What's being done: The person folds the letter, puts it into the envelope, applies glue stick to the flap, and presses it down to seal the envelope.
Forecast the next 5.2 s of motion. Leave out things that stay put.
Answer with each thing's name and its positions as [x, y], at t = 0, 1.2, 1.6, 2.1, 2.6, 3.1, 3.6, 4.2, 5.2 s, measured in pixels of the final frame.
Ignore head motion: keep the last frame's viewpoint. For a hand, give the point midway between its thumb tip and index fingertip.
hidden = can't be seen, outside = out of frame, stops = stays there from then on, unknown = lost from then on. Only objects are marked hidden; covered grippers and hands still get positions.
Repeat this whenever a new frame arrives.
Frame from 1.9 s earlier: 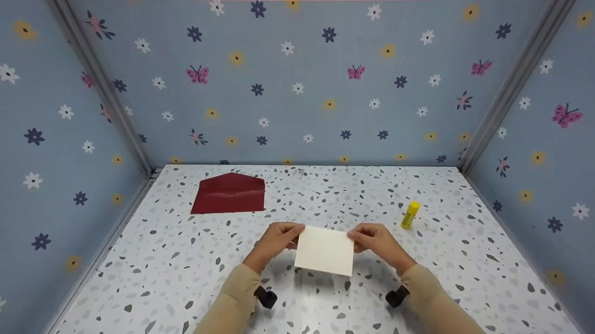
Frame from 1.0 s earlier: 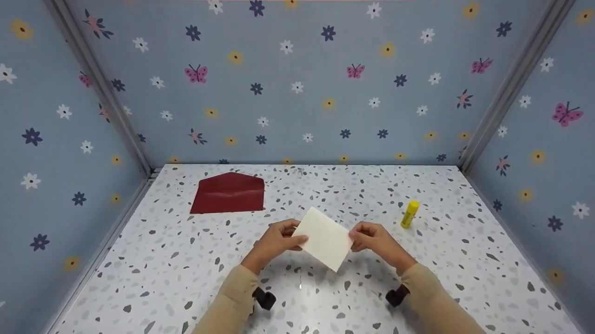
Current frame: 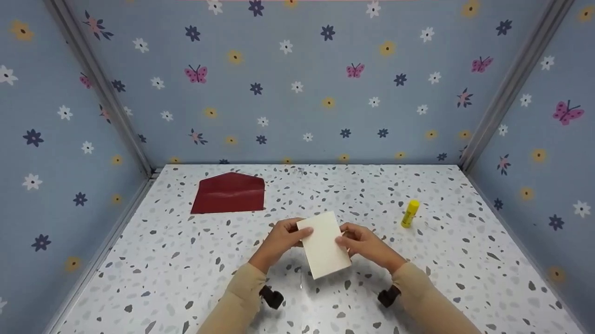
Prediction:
folded white letter: [324, 245] [332, 240] [336, 239] [337, 238] [337, 235] [339, 236] [340, 234] [342, 232] [350, 225]
red envelope: [230, 195] [230, 195] [230, 195] [230, 195] [228, 195] [230, 195] [234, 197] [248, 204] [283, 226]
left hand: [307, 223] [280, 213] [262, 211] [245, 202] [241, 202] [242, 204] [245, 208] [257, 218] [283, 242]
right hand: [329, 234] [336, 228] [340, 228] [340, 227] [340, 225] [343, 225] [343, 224] [346, 223] [353, 215]

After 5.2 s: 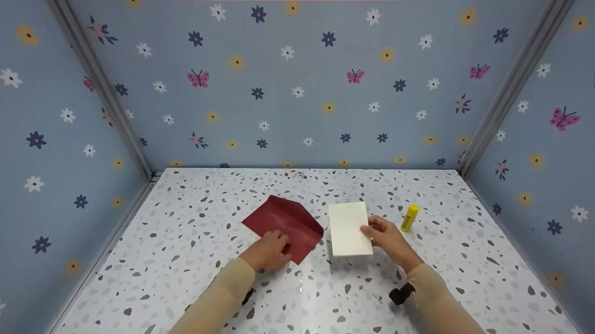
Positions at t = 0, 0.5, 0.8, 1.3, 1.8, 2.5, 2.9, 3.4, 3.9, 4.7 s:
folded white letter: [351, 229] [352, 229] [353, 228] [359, 225] [362, 226] [363, 227] [356, 229] [354, 230] [357, 228] [359, 216]
red envelope: [284, 229] [293, 233] [292, 233] [301, 238] [310, 244] [311, 244] [311, 244] [309, 244] [316, 238] [315, 225]
left hand: [283, 246] [288, 248] [283, 237] [285, 240] [292, 243] [294, 242] [294, 241] [293, 241] [299, 238] [295, 221]
right hand: [354, 219] [354, 218] [356, 218] [361, 217] [365, 217] [366, 218] [360, 220] [356, 220] [360, 219] [364, 208]

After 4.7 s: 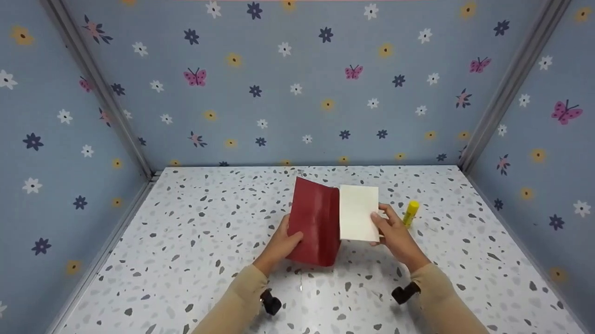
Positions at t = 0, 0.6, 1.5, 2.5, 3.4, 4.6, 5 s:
folded white letter: [359, 213] [353, 204] [360, 202] [361, 202] [343, 212] stops
red envelope: [314, 223] [321, 217] stops
left hand: [295, 219] [301, 211] [304, 208] [304, 209] [302, 210] [296, 204] [297, 204]
right hand: [363, 205] [353, 204] [356, 206] [356, 206] [349, 205] [340, 204] [340, 206]

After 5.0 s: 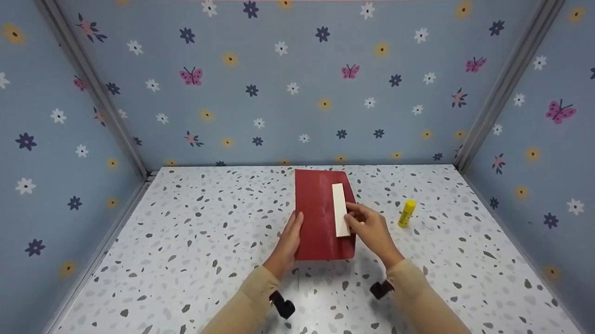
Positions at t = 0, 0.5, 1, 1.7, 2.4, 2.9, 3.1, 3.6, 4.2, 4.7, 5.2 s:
red envelope: [322, 214] [322, 216] [324, 217] [324, 217] [324, 217] [314, 208] [308, 204] [307, 200] [313, 207] [321, 212] [327, 217]
left hand: [294, 204] [294, 204] [296, 206] [297, 206] [303, 207] [292, 203] [289, 200] [289, 199] [279, 197] [275, 200] [280, 214]
right hand: [337, 205] [338, 206] [332, 209] [330, 210] [330, 212] [344, 205] [343, 207] [328, 226] [342, 224] [353, 217] [361, 215]

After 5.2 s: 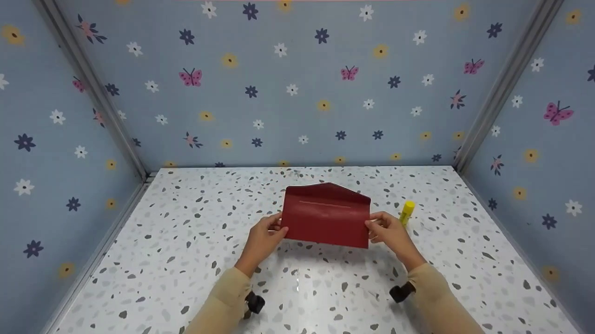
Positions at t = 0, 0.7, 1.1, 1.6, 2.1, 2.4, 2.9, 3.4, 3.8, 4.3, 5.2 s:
red envelope: [326, 218] [326, 225] [324, 236] [325, 239] stops
left hand: [279, 215] [281, 225] [280, 236] [280, 240] stops
right hand: [360, 216] [359, 218] [355, 229] [354, 235] [353, 239] [354, 239] [367, 215] [387, 196] [400, 195] [398, 205] [397, 209]

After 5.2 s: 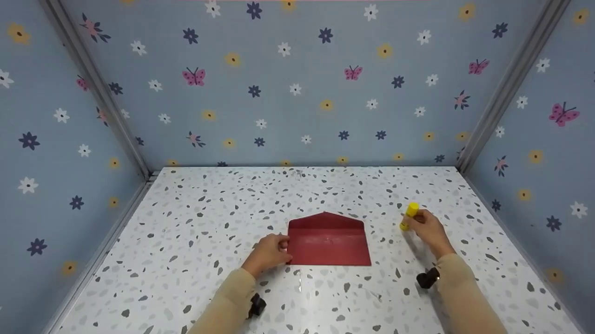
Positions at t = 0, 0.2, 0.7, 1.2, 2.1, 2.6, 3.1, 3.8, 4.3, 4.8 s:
yellow glue stick: [409, 216] [407, 217] [404, 214] [394, 214] [365, 229] [351, 238] [349, 242] stops
left hand: [284, 243] [284, 242] [284, 242] [287, 239] [308, 230] [320, 232] [329, 236] stops
right hand: [400, 209] [398, 209] [395, 206] [384, 208] [354, 226] [341, 236] [333, 238] stops

